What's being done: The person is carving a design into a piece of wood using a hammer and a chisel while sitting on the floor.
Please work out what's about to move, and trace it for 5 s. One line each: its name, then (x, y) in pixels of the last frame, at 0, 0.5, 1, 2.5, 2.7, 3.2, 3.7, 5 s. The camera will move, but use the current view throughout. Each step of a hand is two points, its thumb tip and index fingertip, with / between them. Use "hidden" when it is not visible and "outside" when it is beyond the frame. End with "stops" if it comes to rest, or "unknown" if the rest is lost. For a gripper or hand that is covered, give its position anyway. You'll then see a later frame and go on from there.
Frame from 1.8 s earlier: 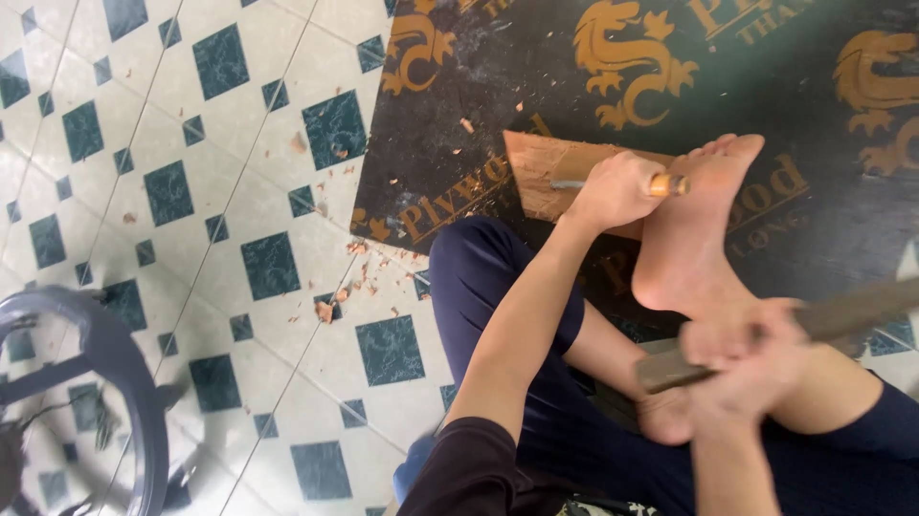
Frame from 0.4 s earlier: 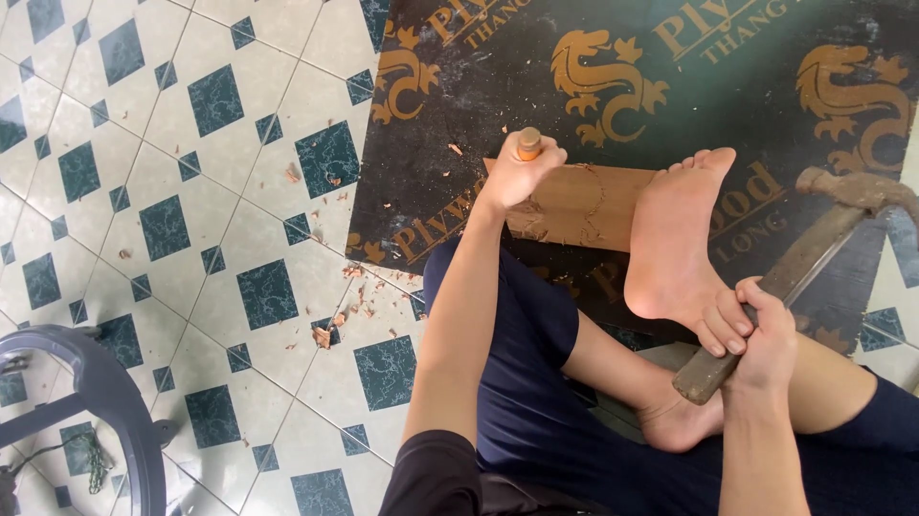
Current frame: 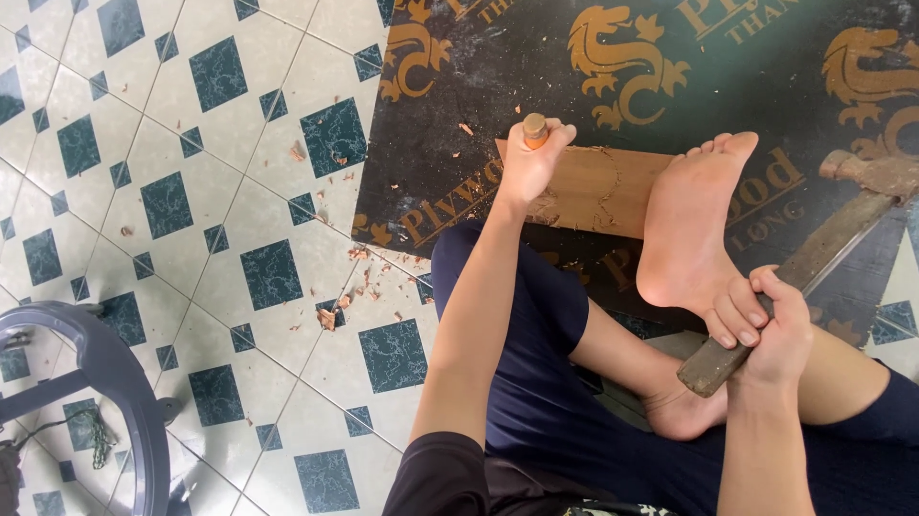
claw hammer with wooden handle: (823, 248) (814, 255) (835, 264) (721, 265) (713, 271) (740, 277) (739, 282) (693, 277)
chisel with orange wooden handle: (534, 145) (603, 170) (637, 192) (628, 188) (629, 190) (627, 192) (618, 191) (603, 189)
left hand: (568, 131)/(560, 156) (638, 169)/(634, 177) (673, 213)/(650, 205) (661, 195)/(656, 197) (665, 196)/(650, 200) (667, 199)/(648, 202) (657, 198)/(644, 201) (631, 201)/(623, 206)
right hand: (767, 275)/(767, 294) (757, 282)/(758, 296) (777, 291)/(774, 300) (687, 303)/(690, 308) (677, 292)/(677, 300) (695, 303)/(698, 330) (686, 311)/(692, 330) (662, 313)/(663, 325)

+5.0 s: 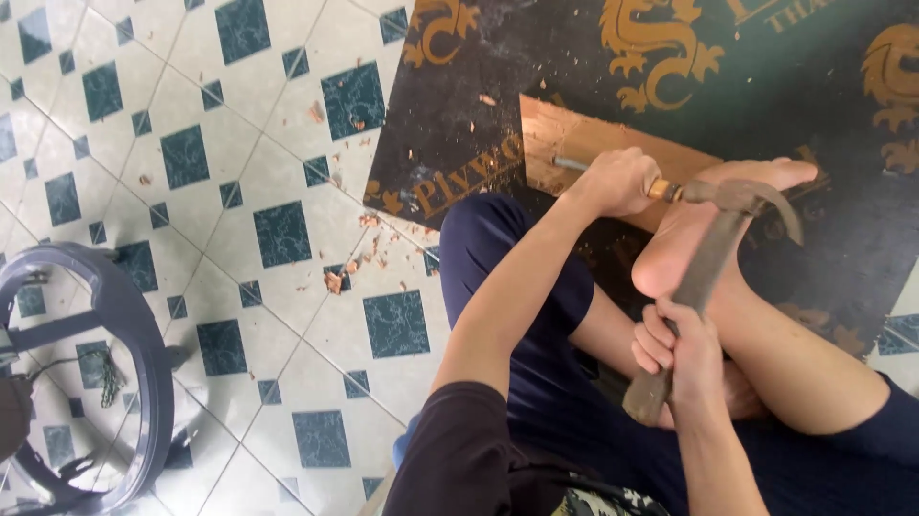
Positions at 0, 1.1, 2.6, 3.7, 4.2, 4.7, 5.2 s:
claw hammer with wooden handle: (702, 269) (842, 279) (686, 267) (800, 307) (717, 257) (831, 308) (828, 301)
chisel with orange wooden handle: (620, 178) (607, 190) (616, 181) (610, 184) stops
left hand: (649, 191)/(639, 196) (628, 204)/(624, 206) (648, 193)/(637, 197) (648, 193)/(631, 198) (634, 190)/(626, 193) (636, 226)/(665, 145) (608, 228)/(664, 142)
right hand: (667, 303)/(666, 316) (784, 293)/(785, 301) (648, 296)/(649, 309) (725, 306)/(721, 342) (666, 292)/(670, 298) (777, 320)/(767, 330) (765, 321)/(758, 330)

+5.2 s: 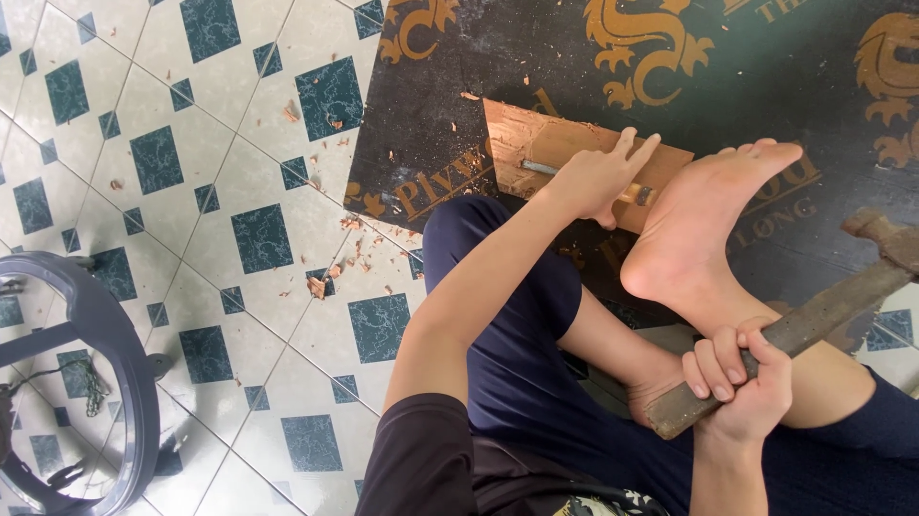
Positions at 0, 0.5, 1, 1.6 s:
claw hammer with wooden handle: (823, 315) (820, 351) (832, 346) (753, 295)
chisel with orange wooden handle: (590, 181) (609, 184) (618, 185) (620, 186)
left hand: (597, 226)/(653, 137) (624, 224)/(675, 133) (657, 200)/(681, 134) (649, 196)/(644, 203)
right hand: (758, 334)/(751, 344) (764, 359)/(756, 371) (764, 362)/(751, 371) (702, 322)/(700, 329)

